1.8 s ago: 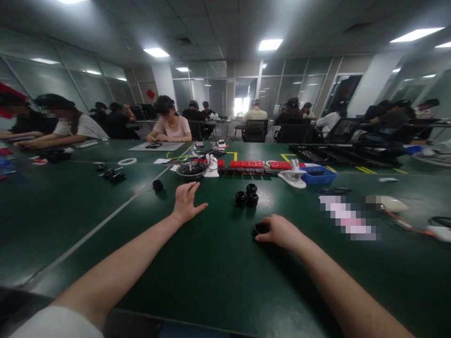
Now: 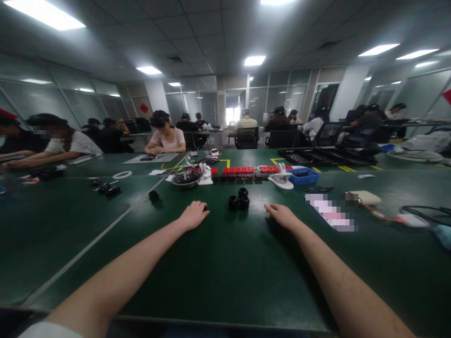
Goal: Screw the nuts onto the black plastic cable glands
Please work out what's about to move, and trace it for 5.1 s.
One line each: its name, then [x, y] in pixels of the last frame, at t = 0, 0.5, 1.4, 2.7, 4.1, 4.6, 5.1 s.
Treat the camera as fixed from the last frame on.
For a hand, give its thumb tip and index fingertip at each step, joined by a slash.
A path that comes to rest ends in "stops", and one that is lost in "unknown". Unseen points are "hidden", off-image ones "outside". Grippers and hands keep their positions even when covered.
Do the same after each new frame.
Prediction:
black plastic cable gland: hidden [169, 204] [143, 180] [153, 192] [149, 194] stops
left hand: [209, 211]/[208, 208] [175, 208]/[171, 204] [151, 182]/[142, 178] [159, 193]/[153, 190] unknown

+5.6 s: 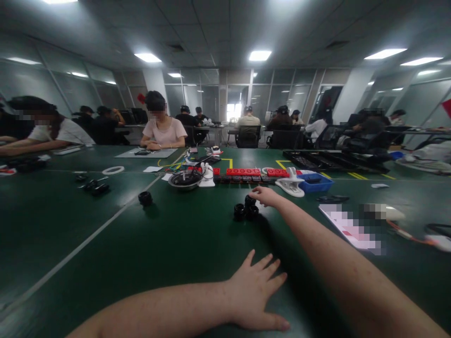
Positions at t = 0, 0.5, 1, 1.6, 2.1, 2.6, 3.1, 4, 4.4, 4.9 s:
black plastic cable gland with nut: [250, 200] [254, 198] [275, 206] [286, 233] [271, 262] [253, 271] [251, 267] [246, 257] stops
right hand: [252, 196]/[253, 194] [251, 195]/[252, 195] [269, 203]/[269, 197] [282, 233]/[277, 220] [266, 265]/[256, 245] [251, 280]/[240, 255] [252, 278]/[247, 260] [251, 261]/[243, 249] [251, 263]/[242, 249] [251, 270]/[237, 247]

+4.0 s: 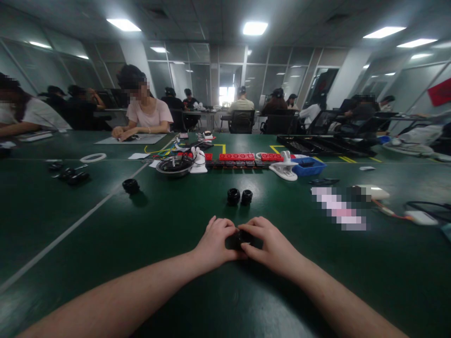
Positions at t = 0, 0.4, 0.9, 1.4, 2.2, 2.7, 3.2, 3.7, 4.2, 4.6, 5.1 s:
black plastic cable gland with nut: [240, 240] [240, 240] [237, 242] [234, 241] [236, 233] [237, 233] [236, 234] [234, 235] [231, 238] [231, 237] [235, 231]
left hand: [244, 255]/[240, 238] [242, 252]/[240, 237] [239, 253]/[238, 240] [240, 250]/[238, 236] [241, 246]/[232, 232] [241, 245]/[233, 232] [237, 246]/[234, 232] [235, 244]/[236, 231] [233, 245]/[236, 232] [235, 245]/[235, 231] [237, 243]/[233, 229]
right hand: [245, 245]/[236, 233] [245, 246]/[236, 233] [244, 253]/[231, 231] [247, 260]/[226, 236] [249, 240]/[241, 220] [240, 237]/[239, 224] [233, 243]/[237, 224] [237, 240]/[234, 229] [232, 244]/[232, 236] [233, 250]/[233, 244] [241, 246]/[241, 246]

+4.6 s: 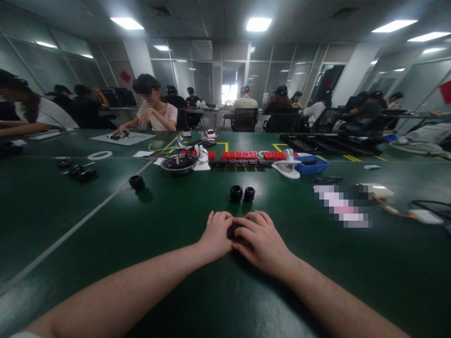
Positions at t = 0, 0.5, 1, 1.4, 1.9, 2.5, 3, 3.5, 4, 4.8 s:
left hand: [237, 239]/[238, 226] [240, 237]/[236, 224] [245, 242]/[237, 226] [246, 245]/[241, 230] [248, 245]/[242, 232] [237, 241]/[241, 231] [238, 236]/[236, 224] [240, 235]/[233, 222] [243, 239]/[237, 227] [242, 240]/[239, 228]
right hand: [235, 243]/[236, 238] [244, 240]/[243, 240] [248, 228]/[251, 229] [239, 232]/[246, 230] [239, 235]/[243, 225] [237, 241]/[236, 230] [237, 244]/[240, 242] [244, 232]/[246, 233] [241, 226]/[248, 226] [239, 232]/[243, 221]

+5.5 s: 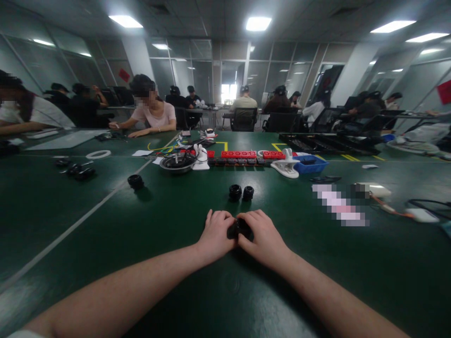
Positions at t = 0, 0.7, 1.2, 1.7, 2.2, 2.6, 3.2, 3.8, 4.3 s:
right hand: [242, 234]/[236, 222] [234, 242]/[235, 237] [238, 236]/[244, 236] [241, 227]/[246, 224] [233, 235]/[243, 223] [237, 232]/[242, 221] [239, 238]/[233, 226] [237, 241]/[235, 237] [244, 237]/[239, 236]

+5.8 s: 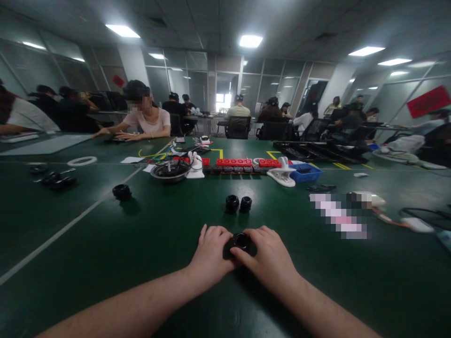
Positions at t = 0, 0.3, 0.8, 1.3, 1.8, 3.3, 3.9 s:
black plastic cable gland with nut: [240, 245] [239, 246] [236, 250] [233, 253] [233, 248] [232, 240] [238, 245]
left hand: [238, 257]/[234, 246] [236, 256]/[236, 245] [232, 259]/[237, 245] [229, 255]/[237, 247] [230, 250]/[235, 242] [235, 251]/[229, 240] [238, 258]/[234, 245]
right hand: [236, 249]/[242, 241] [240, 250]/[237, 238] [235, 255]/[233, 245] [231, 260]/[229, 250] [231, 263]/[228, 255] [241, 247]/[244, 245] [236, 246]/[246, 246]

